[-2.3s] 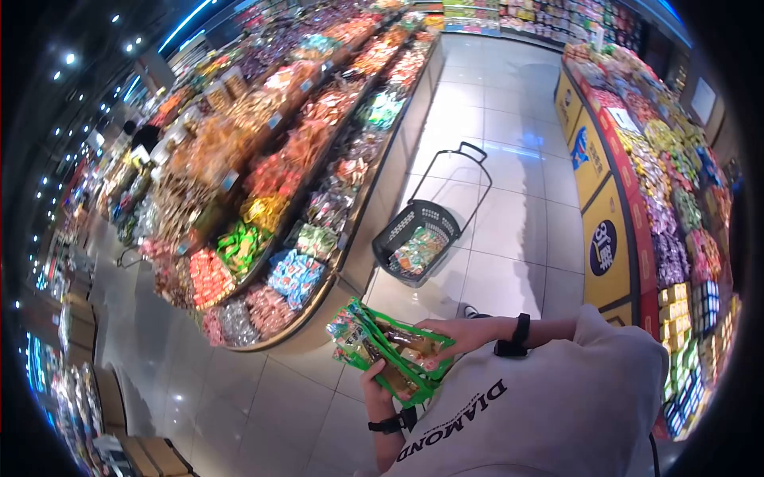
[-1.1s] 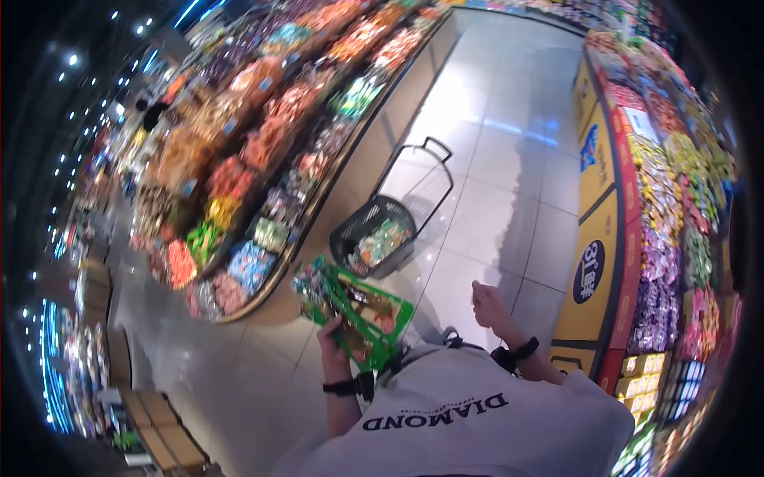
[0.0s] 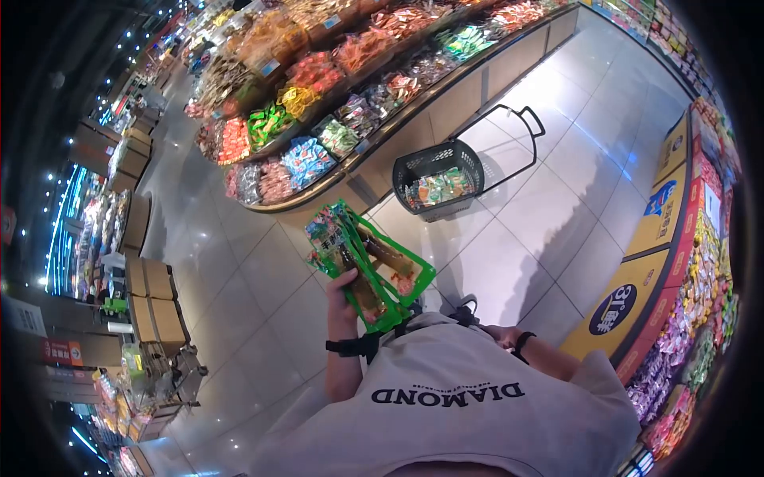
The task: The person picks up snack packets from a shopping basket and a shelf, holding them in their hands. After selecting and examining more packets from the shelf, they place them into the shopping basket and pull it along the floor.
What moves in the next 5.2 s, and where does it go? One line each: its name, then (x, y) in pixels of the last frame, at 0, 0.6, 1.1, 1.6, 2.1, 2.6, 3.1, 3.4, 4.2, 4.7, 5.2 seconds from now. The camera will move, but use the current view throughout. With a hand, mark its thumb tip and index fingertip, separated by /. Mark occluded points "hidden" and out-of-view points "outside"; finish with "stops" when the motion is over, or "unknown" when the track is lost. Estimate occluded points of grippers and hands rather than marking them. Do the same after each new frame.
bunch of green snack packets: (365, 267) (307, 291) (340, 276) (498, 212) (581, 150) (590, 97) (539, 99) (512, 158) (326, 273) (221, 245) (178, 233)
left hand: (355, 272)/(360, 247) (298, 298)/(310, 274) (330, 284)/(346, 262) (489, 209)/(500, 198) (576, 141)/(583, 141) (583, 93)/(586, 94) (544, 102)/(530, 97) (518, 163)/(495, 154) (325, 283)/(317, 267) (218, 253)/(220, 240) (175, 239)/(180, 226)
right hand: (478, 338)/(472, 336) (455, 348)/(449, 338) (458, 349)/(449, 342) (513, 330)/(506, 319) (545, 305)/(542, 305) (626, 237)/(625, 236) (665, 85)/(664, 83) (654, 102)/(652, 99) (616, 64)/(607, 56) (512, 48)/(496, 38) (184, 213)/(180, 190)

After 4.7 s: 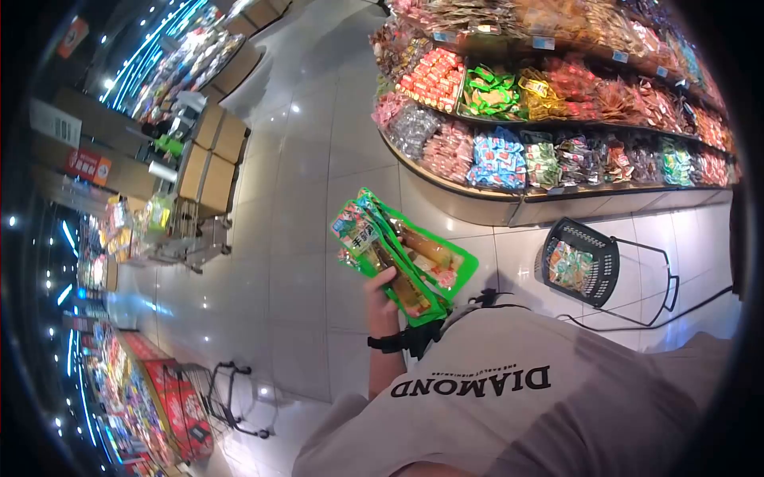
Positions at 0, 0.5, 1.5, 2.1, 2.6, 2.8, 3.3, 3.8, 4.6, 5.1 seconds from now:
bunch of green snack packets: (400, 258) (313, 159) (312, 81) (318, 142) (368, 246) (403, 285) (565, 390) (659, 367) (702, 324) hidden
left hand: (393, 273)/(396, 242) (304, 167)/(319, 150) (300, 84)/(312, 80) (310, 134)/(322, 142) (353, 232)/(371, 234) (391, 272)/(411, 285) (569, 379)/(570, 386) (657, 367)/(663, 359) (703, 328)/(702, 314) unknown

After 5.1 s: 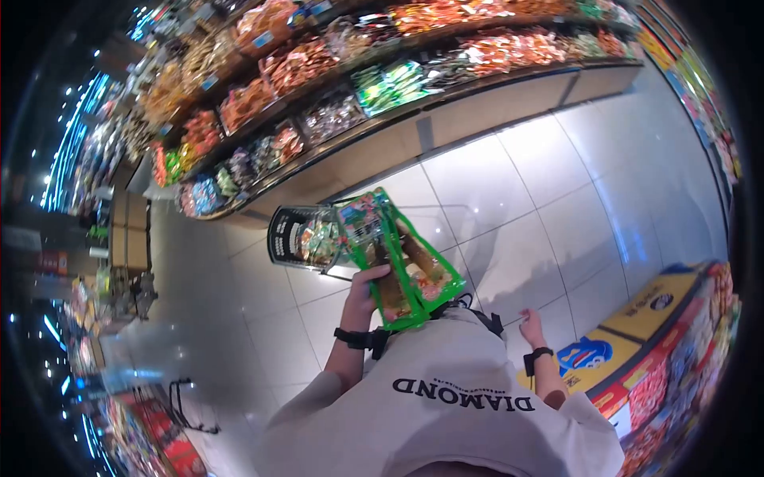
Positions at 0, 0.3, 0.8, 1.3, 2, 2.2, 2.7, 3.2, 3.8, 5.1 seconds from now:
bunch of green snack packets: (393, 260) (435, 211) (416, 145) (406, 138) (467, 112) (484, 102) (529, 80) (555, 50) (615, 49) (652, 34)
green bamboo shoot packet: hidden hidden (448, 134) (448, 98) (517, 80) (545, 77) (573, 82) (585, 50) (636, 54) (676, 48)
left hand: (387, 268)/(398, 246) (433, 215)/(440, 201) (426, 142)/(432, 132) (414, 130)/(413, 125) (478, 113)/(472, 109) (492, 101)/(485, 97) (535, 81)/(531, 81) (558, 44)/(559, 53) (620, 47)/(617, 54) (652, 32)/(653, 37)
right hand: (523, 322)/(520, 314) (498, 215)/(488, 208) (457, 142)/(451, 130) (469, 107)/(456, 100) (529, 92)/(514, 78) (555, 90)/(541, 76) (578, 91)/(570, 81) (590, 57)/(583, 51) (639, 60)/(636, 57) (678, 50)/(676, 49)

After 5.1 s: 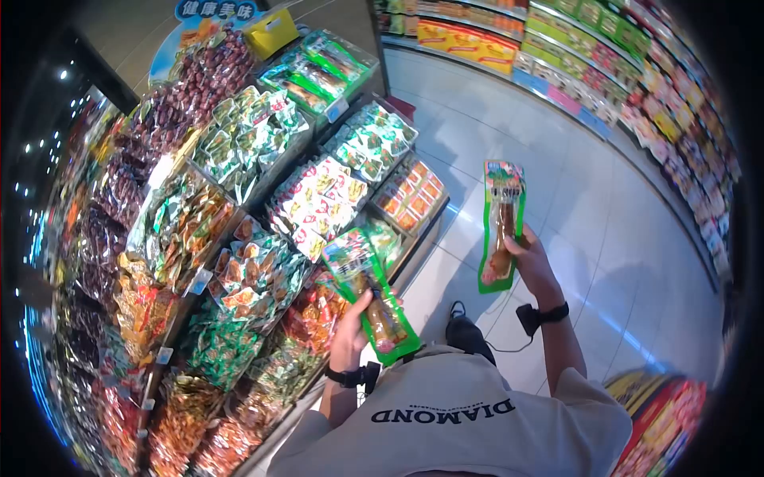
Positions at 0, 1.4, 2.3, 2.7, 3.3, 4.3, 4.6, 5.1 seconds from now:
bunch of green snack packets: (371, 297) (370, 193) (365, 199) (379, 201) (410, 233) (462, 365) (471, 346) (478, 313)
green bamboo shoot packet: (503, 225) (325, 64) (383, 46) (414, 65) (449, 96) (488, 211) (484, 268) (486, 298)
left hand: (368, 293)/(386, 289) (359, 193)/(359, 192) (354, 198)/(354, 197) (362, 199)/(362, 200) (388, 235)/(384, 232) (449, 380)/(437, 364) (460, 353)/(450, 340) (480, 298)/(463, 296)
right hand: (507, 240)/(503, 224) (330, 63)/(328, 60) (391, 42)/(383, 42) (422, 61)/(414, 63) (453, 92)/(448, 94) (490, 208)/(481, 208) (491, 266)/(472, 268) (497, 294)/(472, 286)

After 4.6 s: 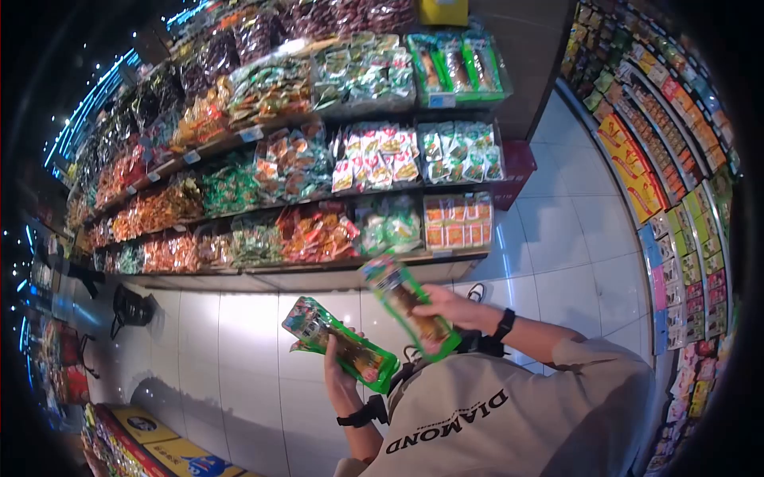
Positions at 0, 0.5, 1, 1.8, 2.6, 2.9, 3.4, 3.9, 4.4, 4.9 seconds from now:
bunch of green snack packets: (343, 346) (369, 329) (377, 333) (371, 325) (349, 329) (347, 326) (346, 326) (354, 325) (358, 317) (390, 300)
green bamboo shoot packet: (412, 308) (387, 327) (391, 330) (386, 323) (382, 312) (391, 293) (372, 304) (409, 271) (386, 301) hidden
left hand: (327, 337)/(338, 326) (381, 320)/(376, 307) (387, 323)/(382, 310) (375, 325)/(375, 311) (350, 321)/(358, 312) (340, 322)/(354, 306) (338, 316)/(349, 303) (346, 316)/(350, 311) (362, 315)/(360, 308) (364, 303)/(372, 295)
right hand: (416, 311)/(407, 298) (395, 333)/(388, 307) (401, 336)/(392, 305) (400, 362)/(392, 322) (392, 339)/(386, 314) (398, 324)/(392, 301) (401, 315)/(402, 290) (430, 288)/(422, 267) (416, 309)/(410, 292) (415, 316)/(413, 295)

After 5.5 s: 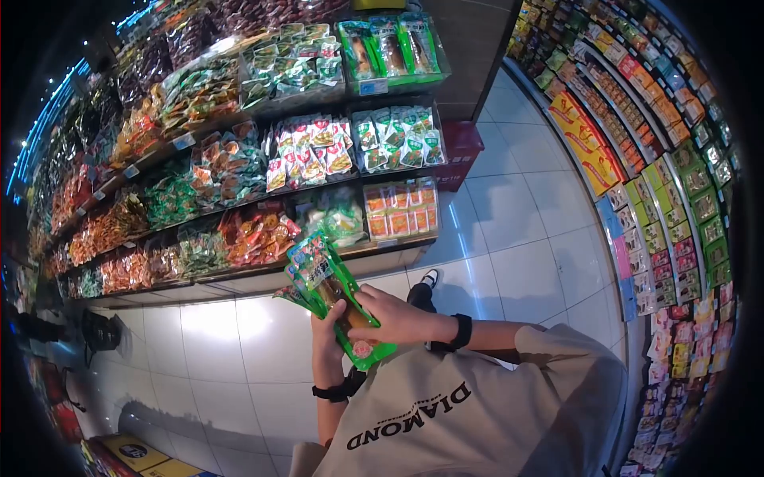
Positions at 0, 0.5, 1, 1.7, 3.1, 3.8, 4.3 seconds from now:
bunch of green snack packets: (338, 303) (356, 267) (364, 218) (337, 188) (333, 148) (371, 150) (363, 172)
green bamboo shoot packet with blue top: hidden hidden (408, 100) (411, 42) stops
left hand: (342, 303)/(337, 289) (351, 277)/(355, 267) (357, 217)/(362, 211) (337, 184)/(331, 182) (311, 134)/(332, 133) (349, 151)/(319, 138) (341, 169)/(349, 174)
right hand: (355, 329)/(354, 297) (373, 260)/(379, 252) (432, 110)/(437, 111) (427, 51)/(423, 46) (399, 134)/(390, 134) (390, 149)/(384, 149) (376, 176)/(374, 167)

